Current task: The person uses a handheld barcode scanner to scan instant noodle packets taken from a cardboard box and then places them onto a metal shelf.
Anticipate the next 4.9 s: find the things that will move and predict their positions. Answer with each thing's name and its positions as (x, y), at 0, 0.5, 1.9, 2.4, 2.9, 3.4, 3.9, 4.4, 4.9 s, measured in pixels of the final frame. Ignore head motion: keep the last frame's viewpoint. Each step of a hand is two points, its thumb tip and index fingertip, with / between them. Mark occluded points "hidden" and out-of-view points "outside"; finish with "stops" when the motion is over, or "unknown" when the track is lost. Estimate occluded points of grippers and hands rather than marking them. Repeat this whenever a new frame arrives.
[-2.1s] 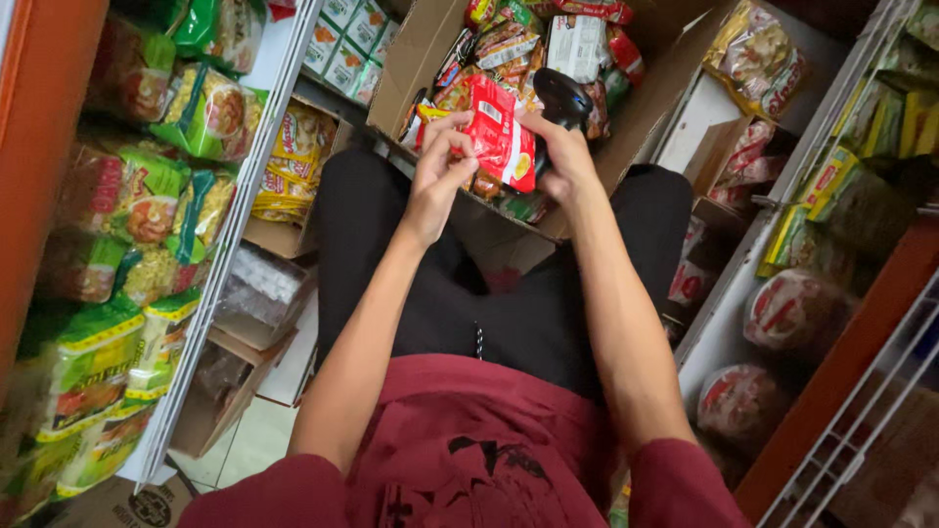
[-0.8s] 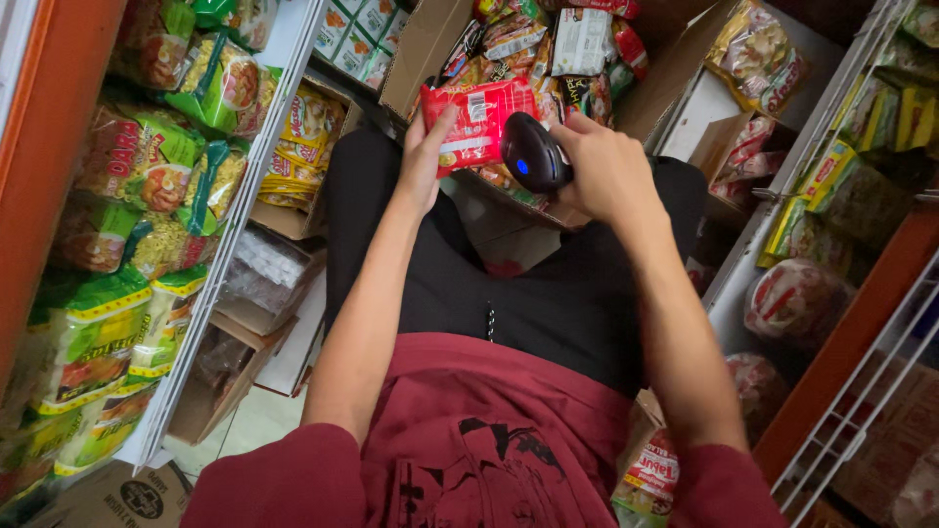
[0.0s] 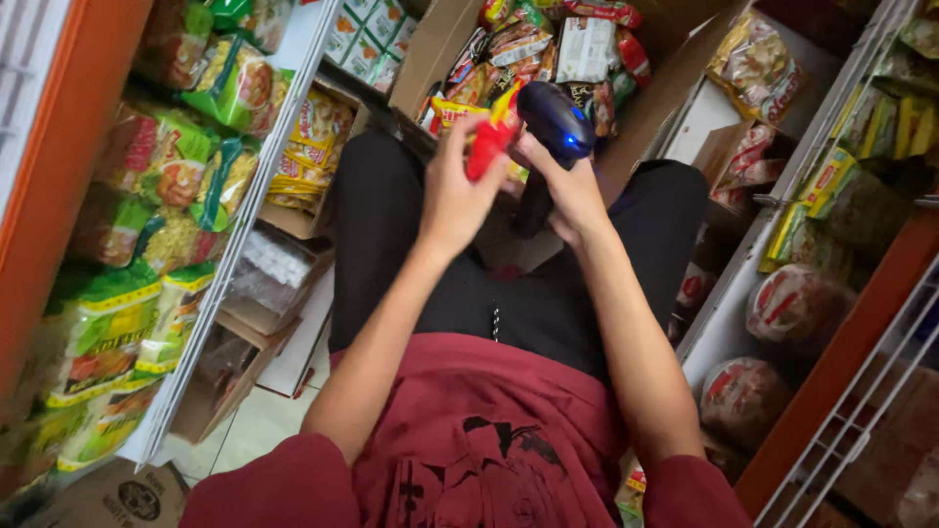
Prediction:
black handheld barcode scanner: (552, 135) (536, 144) outside outside outside outside (319, 136) (560, 75) (520, 113)
yellow and red Sarimi noodle packet: (494, 132) (455, 181) outside outside outside outside hidden hidden hidden
left hand: (500, 158)/(477, 118) (405, 196)/(375, 141) outside outside outside outside (213, 212)/(181, 192) (471, 123)/(462, 81) (449, 91)/(437, 62)
right hand: (528, 145)/(529, 131) (504, 192)/(483, 154) outside outside outside outside (320, 187)/(320, 164) (551, 112)/(564, 88) (526, 146)/(535, 119)

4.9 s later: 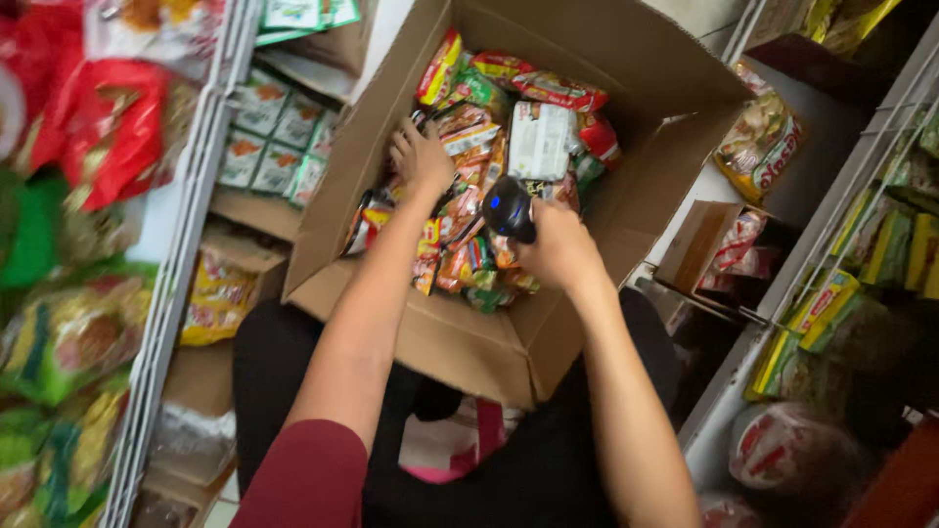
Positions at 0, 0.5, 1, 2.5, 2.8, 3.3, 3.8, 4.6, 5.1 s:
black handheld barcode scanner: (509, 210) (494, 219) (544, 171) (467, 302) (447, 339) (479, 355) (470, 366) (490, 344) (278, 408)
yellow and red Sarimi noodle packet: (439, 66) (439, 66) (457, 135) (407, 309) (409, 286) (399, 278) (388, 284) (401, 343) (132, 484)
left hand: (441, 152)/(428, 121) (442, 103)/(444, 100) (450, 153)/(445, 154) (399, 274)/(438, 267) (371, 256)/(419, 238) (343, 250)/(388, 225) (332, 256)/(386, 231) (455, 404)/(412, 330) outside/(111, 448)
right hand: (515, 247)/(525, 216) (498, 256)/(517, 219) (513, 190)/(520, 190) (436, 335)/(446, 327) (423, 373)/(439, 359) (458, 387)/(475, 376) (446, 399)/(460, 390) (435, 379)/(456, 324) (227, 475)/(236, 394)

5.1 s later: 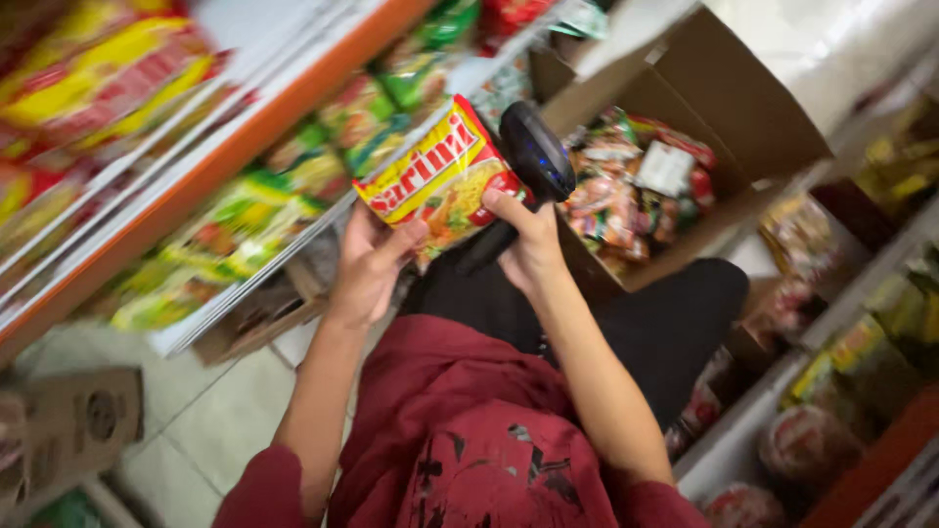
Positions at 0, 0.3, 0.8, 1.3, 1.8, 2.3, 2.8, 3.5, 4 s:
black handheld barcode scanner: (534, 161) (379, 172) (122, 264) (82, 279) outside outside outside (51, 187) (572, 106)
yellow and red Sarimi noodle packet: (437, 179) (225, 248) outside outside outside outside outside outside outside
left hand: (420, 222)/(401, 177) (249, 289)/(103, 231) outside outside outside outside outside outside (502, 140)/(504, 131)
right hand: (489, 195)/(496, 160) (338, 231)/(351, 180) (104, 330)/(83, 284) (71, 337)/(39, 286) outside outside outside (69, 231)/(35, 156) (555, 136)/(573, 104)

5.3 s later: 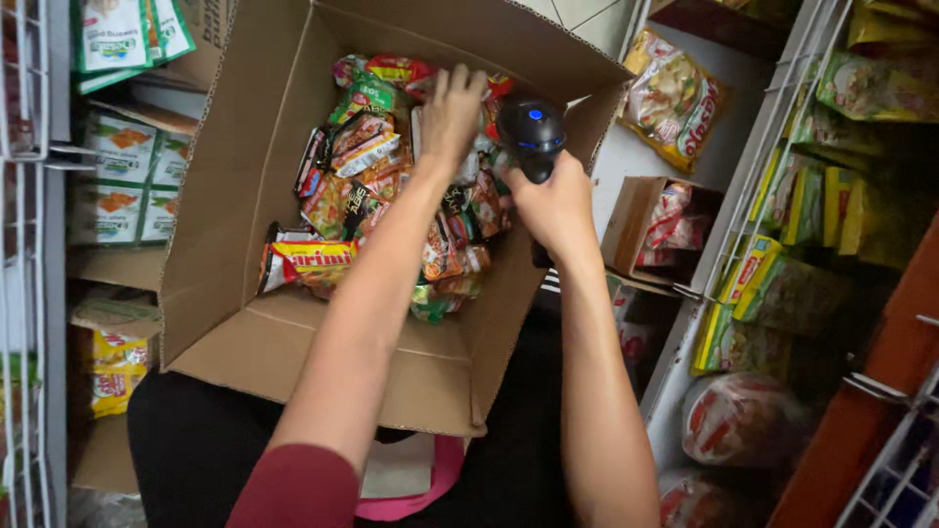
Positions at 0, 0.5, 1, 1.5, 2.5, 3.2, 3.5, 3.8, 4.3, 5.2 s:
black handheld barcode scanner: (531, 144) (523, 125) (354, 403) (396, 373) outside outside outside outside outside outside
yellow and red Sarimi noodle packet: (472, 91) (401, 133) (305, 290) (259, 357) outside outside outside outside outside outside
left hand: (468, 100)/(477, 75) (339, 157)/(335, 153) (235, 315)/(235, 305) (201, 383)/(201, 376) outside outside outside outside outside outside
right hand: (507, 170)/(518, 162) (486, 148)/(491, 151) (392, 442)/(372, 392) (384, 413)/(394, 371) outside outside outside outside outside outside

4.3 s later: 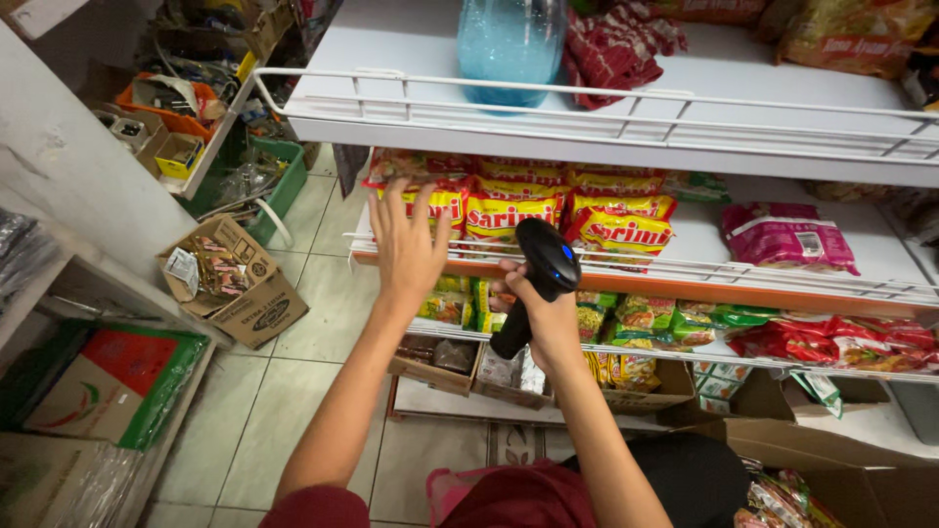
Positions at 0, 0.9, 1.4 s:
black handheld barcode scanner: (543, 270) (586, 289) (588, 289)
left hand: (448, 213)/(430, 185) (452, 231)/(430, 192) (443, 241)/(418, 182)
right hand: (512, 275)/(519, 273) (556, 294)/(564, 289) (556, 292)/(565, 289)

